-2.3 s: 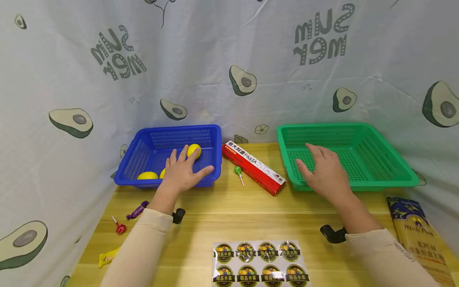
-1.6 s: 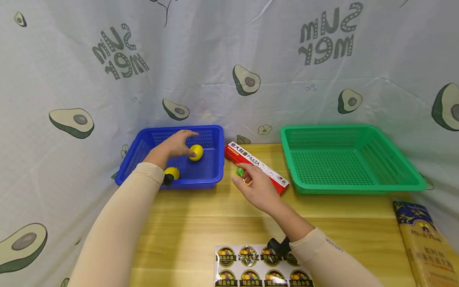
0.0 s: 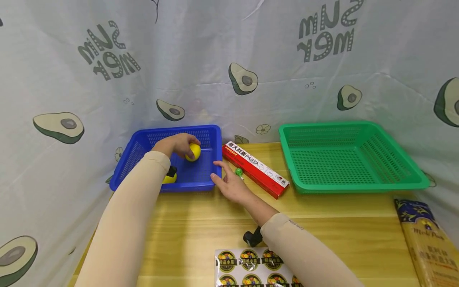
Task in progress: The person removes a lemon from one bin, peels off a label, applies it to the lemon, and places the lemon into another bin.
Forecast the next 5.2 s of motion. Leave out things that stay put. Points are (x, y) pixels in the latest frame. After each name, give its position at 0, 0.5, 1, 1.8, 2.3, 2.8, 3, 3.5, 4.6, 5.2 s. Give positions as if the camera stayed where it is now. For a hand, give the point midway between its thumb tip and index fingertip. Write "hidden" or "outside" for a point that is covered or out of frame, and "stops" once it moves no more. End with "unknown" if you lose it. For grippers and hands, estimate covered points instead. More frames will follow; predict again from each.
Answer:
yellow lemon: (193, 151) (186, 148) (184, 179) (240, 223) (252, 218) stops
white sheet of round stickers: (261, 271) (261, 271) (261, 271) (261, 271) (261, 271) (248, 268) (242, 263) (242, 262) (243, 266) (242, 266)
round black and gold fruit sticker: (294, 262) (294, 262) (294, 262) (294, 262) (294, 262) (280, 254) (273, 249) (272, 251) (268, 251) (261, 230)
left hand: (204, 152) (199, 149) (195, 180) (253, 224) (267, 220) (262, 216) (258, 229) (268, 265) (272, 257) (263, 236)
right hand: (220, 169) (219, 169) (219, 169) (272, 192) (293, 257) (282, 257) (277, 254) (281, 250) (283, 246) (276, 233)

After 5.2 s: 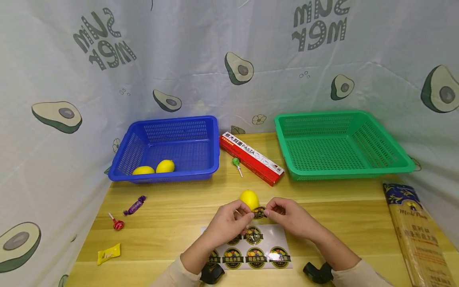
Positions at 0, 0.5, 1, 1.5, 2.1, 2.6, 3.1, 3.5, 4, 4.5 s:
round black and gold fruit sticker: (260, 213) (250, 190) (250, 195) (250, 197) (249, 199) (248, 192) (258, 197) (256, 198) (245, 207) (248, 210)
left hand: (262, 218) (253, 193) (252, 198) (252, 199) (251, 199) (253, 190) (258, 193) (258, 193) (265, 199) (260, 196)
right hand: (274, 215) (265, 188) (264, 193) (263, 195) (263, 196) (262, 190) (258, 191) (263, 187) (255, 195) (256, 194)

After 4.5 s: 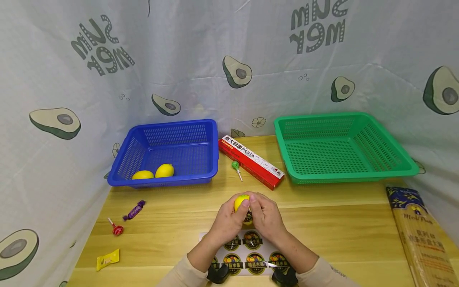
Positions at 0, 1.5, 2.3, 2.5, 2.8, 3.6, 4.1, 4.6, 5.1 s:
yellow lemon: (244, 208) (250, 199) (250, 202) (250, 202) (248, 203) (249, 201) (249, 199) (284, 163) (304, 156)
round black and gold fruit sticker: (247, 214) (251, 198) (249, 202) (248, 203) (248, 203) (248, 200) (249, 198) (287, 161) (310, 154)
left hand: (260, 200) (259, 199) (262, 204) (262, 205) (262, 204) (259, 203) (261, 200) (292, 164) (315, 156)
right hand: (255, 198) (256, 195) (255, 198) (257, 197) (262, 195) (347, 174) (353, 171) stops

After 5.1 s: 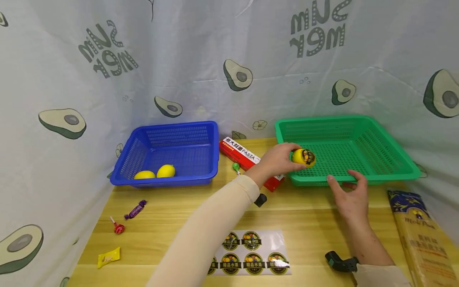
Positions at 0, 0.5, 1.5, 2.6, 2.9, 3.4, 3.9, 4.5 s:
yellow lemon: (303, 158) (300, 167) (331, 144) stops
yellow lemon: (166, 171) (166, 171) (166, 171) (166, 171) (166, 171) (166, 169) (173, 160) (186, 190)
round black and gold fruit sticker: (308, 156) (306, 169) (329, 139) stops
left hand: (314, 159) (314, 163) (205, 179) (174, 167) (176, 169) (177, 169) (185, 160) (196, 189)
right hand: (352, 175) (351, 174) (257, 190) (214, 162) stops

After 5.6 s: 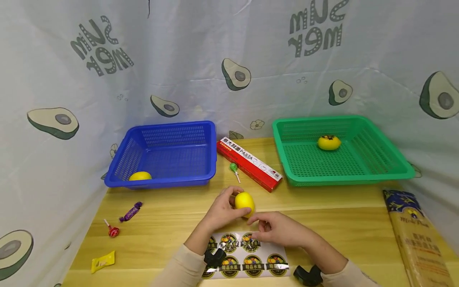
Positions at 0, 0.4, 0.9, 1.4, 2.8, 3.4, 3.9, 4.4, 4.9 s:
round black and gold fruit sticker: (250, 242) (250, 242) (250, 241) (250, 241) (250, 239) (246, 207) (247, 193) (247, 197) (247, 198)
left hand: (255, 203) (254, 202) (255, 201) (248, 201) (252, 238) (246, 210) (248, 195) (248, 199) (248, 200)
right hand: (259, 233) (257, 244) (257, 242) (257, 243) (261, 232) (259, 206) (262, 190) (261, 196) (261, 197)

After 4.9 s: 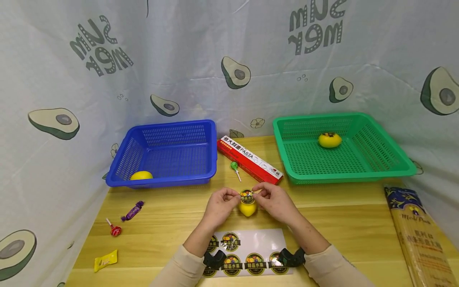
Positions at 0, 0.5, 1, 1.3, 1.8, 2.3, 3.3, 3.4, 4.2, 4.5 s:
yellow lemon: (247, 204) (248, 205) (246, 199) (251, 195) (251, 197) (245, 201) (246, 203) (245, 203) (248, 208) (255, 209)
round black and gold fruit sticker: (247, 197) (248, 199) (247, 198) (252, 197) (252, 200) (245, 207) (245, 208) (245, 208) (247, 210) (255, 207)
left hand: (249, 198) (249, 200) (252, 195) (255, 194) (257, 195) (263, 196) (250, 193) (250, 193) (252, 190) (262, 200)

